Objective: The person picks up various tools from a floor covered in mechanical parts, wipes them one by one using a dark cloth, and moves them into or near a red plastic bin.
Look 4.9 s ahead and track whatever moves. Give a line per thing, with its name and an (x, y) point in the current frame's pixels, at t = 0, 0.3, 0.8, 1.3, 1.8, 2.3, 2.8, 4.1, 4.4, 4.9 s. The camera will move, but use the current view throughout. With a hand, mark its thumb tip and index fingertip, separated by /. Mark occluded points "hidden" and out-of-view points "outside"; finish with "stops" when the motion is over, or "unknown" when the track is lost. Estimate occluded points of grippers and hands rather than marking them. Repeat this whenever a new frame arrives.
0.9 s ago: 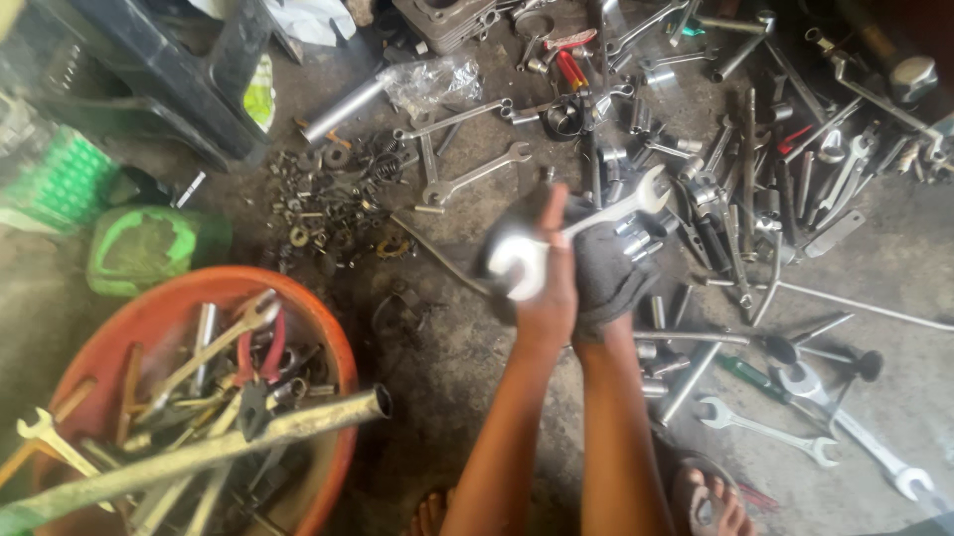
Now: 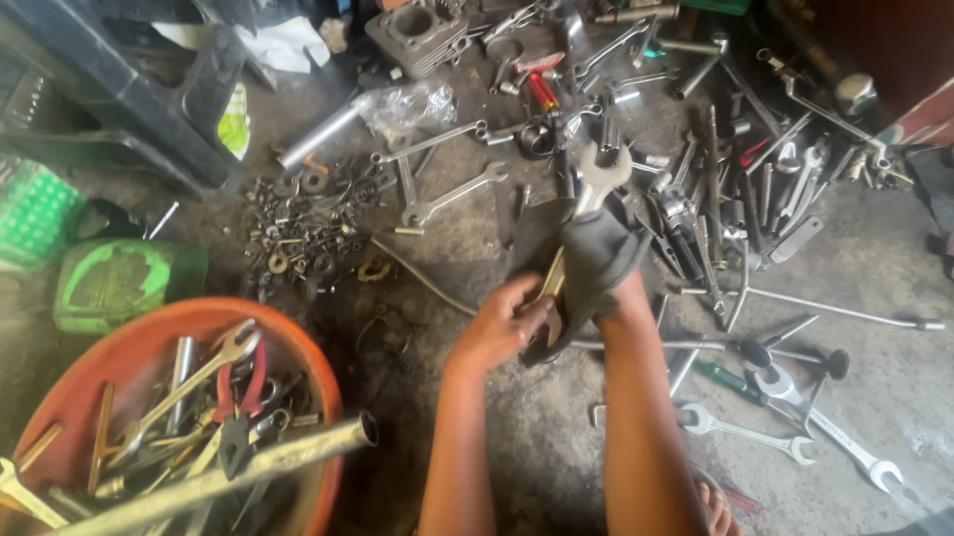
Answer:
large silver open-end wrench: (572, 241) (603, 243) (587, 218) (625, 260) (618, 246) (571, 247) (551, 186) (550, 206) (517, 227) (431, 251)
dark grey cloth: (584, 265) (630, 238) (575, 283) (648, 267) (647, 252) (581, 251) (564, 206) (560, 278) (555, 292) (549, 302)
left hand: (552, 304)/(551, 287) (580, 311)/(585, 315) (534, 302)/(531, 256) (571, 310)/(576, 286) (550, 292)/(556, 260) (547, 296)/(538, 276) (535, 277)/(536, 257) (497, 288)/(491, 285) (482, 245)/(476, 234) (412, 238)/(414, 232)
right hand: (576, 241)/(572, 248) (636, 185)/(620, 194) (556, 269)/(548, 263) (646, 212)/(623, 218) (633, 212)/(621, 213) (584, 229)/(579, 226) (570, 176)/(560, 171) (537, 275)/(532, 278) (534, 274)/(530, 275) (526, 267)/(518, 273)

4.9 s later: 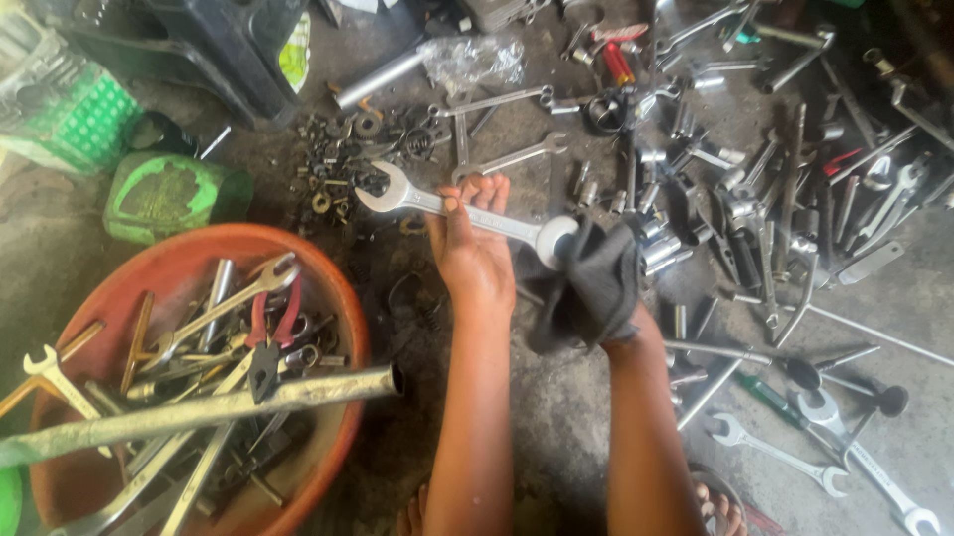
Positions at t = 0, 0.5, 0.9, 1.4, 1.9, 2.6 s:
large silver open-end wrench: (470, 216) (499, 225) (489, 219) (507, 234) (231, 281) (171, 390)
dark grey cloth: (584, 283) (602, 262) (578, 299) (571, 307) (616, 300) (647, 297)
left hand: (456, 198)/(458, 191) (497, 212)/(490, 192) (503, 209)/(479, 173) (511, 214)/(512, 182) (231, 256)/(226, 247) (27, 403)/outside
right hand: (566, 243)/(556, 250) (580, 231)/(585, 228) (591, 245)/(570, 252) (581, 271)/(563, 268) (624, 243)/(602, 244) (657, 239)/(629, 229)

